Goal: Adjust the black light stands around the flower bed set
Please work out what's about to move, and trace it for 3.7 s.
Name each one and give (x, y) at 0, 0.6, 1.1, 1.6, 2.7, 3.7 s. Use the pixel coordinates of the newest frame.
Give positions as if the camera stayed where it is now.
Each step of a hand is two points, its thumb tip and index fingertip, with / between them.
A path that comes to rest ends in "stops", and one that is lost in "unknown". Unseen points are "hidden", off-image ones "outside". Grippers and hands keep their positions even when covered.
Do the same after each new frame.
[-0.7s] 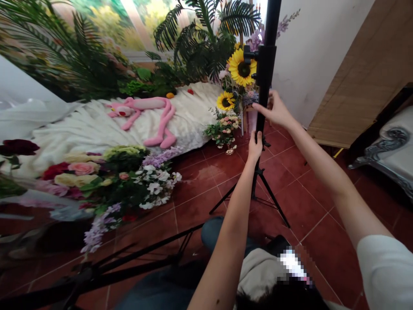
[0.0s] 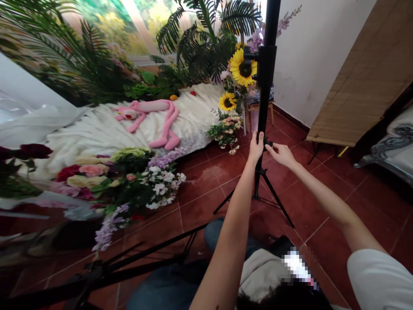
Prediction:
black light stand: (262, 123) (262, 123) (262, 122) (262, 123) (263, 123) (179, 281)
right hand: (264, 145)/(270, 153) (267, 141)/(270, 151) (271, 138)/(267, 151) (268, 142)/(271, 149) (272, 136)/(269, 155) (222, 157)/(225, 172)

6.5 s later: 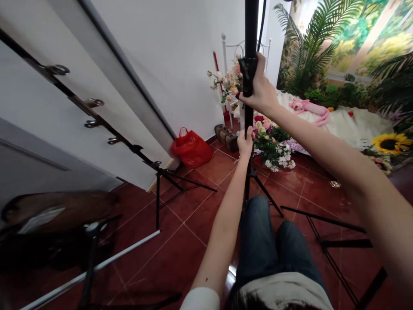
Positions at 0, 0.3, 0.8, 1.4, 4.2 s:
black light stand with round lamp: (249, 121) (253, 128) (250, 130) stops
left hand: (250, 126)/(254, 136) (262, 139)/(254, 133) unknown
right hand: (239, 88)/(249, 56) (244, 95)/(257, 64) (242, 133)/(249, 116) (262, 143)/(257, 140) (257, 138)/(259, 147)

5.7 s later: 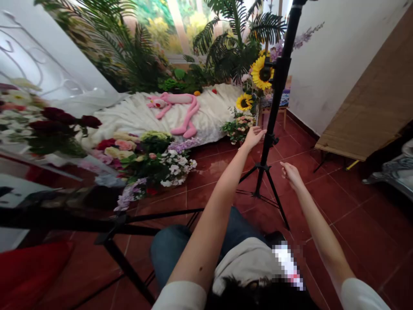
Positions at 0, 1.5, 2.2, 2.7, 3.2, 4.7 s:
left hand: (265, 130)/(261, 128) (277, 126)/(273, 124) (276, 129)/(273, 127) (274, 133)/(270, 124) (276, 130)/(271, 124) (278, 129)/(274, 130)
right hand: (279, 162)/(283, 169) (277, 146)/(274, 149) (269, 90)/(275, 79) (263, 119)/(272, 107) (270, 132)/(275, 119) (277, 136)/(275, 147)

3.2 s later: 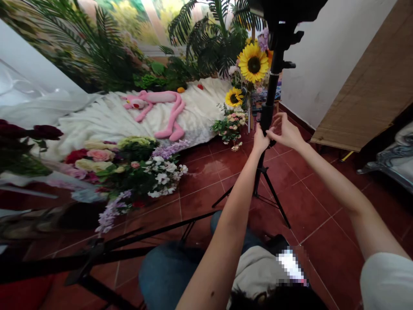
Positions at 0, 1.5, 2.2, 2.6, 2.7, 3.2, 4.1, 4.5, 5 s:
black light stand: (265, 122) (265, 123) (265, 123) (266, 124) (266, 125) (225, 199) stops
black light stand with round lamp: (58, 263) (58, 263) (58, 263) (58, 263) (58, 263) (58, 263) outside outside outside
left hand: (272, 129)/(266, 122) (274, 128)/(269, 129) (275, 129)/(269, 130) (272, 129)/(269, 128) (269, 133)/(266, 129) (188, 182)/(186, 180) outside outside outside
right hand: (266, 133)/(271, 118) (274, 137)/(273, 150) (271, 140)/(273, 147) (271, 136)/(269, 151) (271, 136)/(269, 151) (274, 135)/(270, 151) (50, 233)/(90, 234) outside outside

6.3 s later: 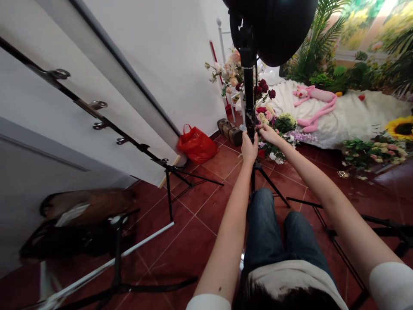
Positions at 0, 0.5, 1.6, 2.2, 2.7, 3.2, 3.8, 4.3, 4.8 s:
right hand: (260, 130)/(255, 131) (247, 131)/(249, 131) (260, 112)/(254, 117) (255, 126)/(254, 133) (254, 125)/(258, 131) (253, 126)/(254, 132) (260, 126)/(255, 137) (254, 124)/(259, 133) (259, 128)/(260, 139)

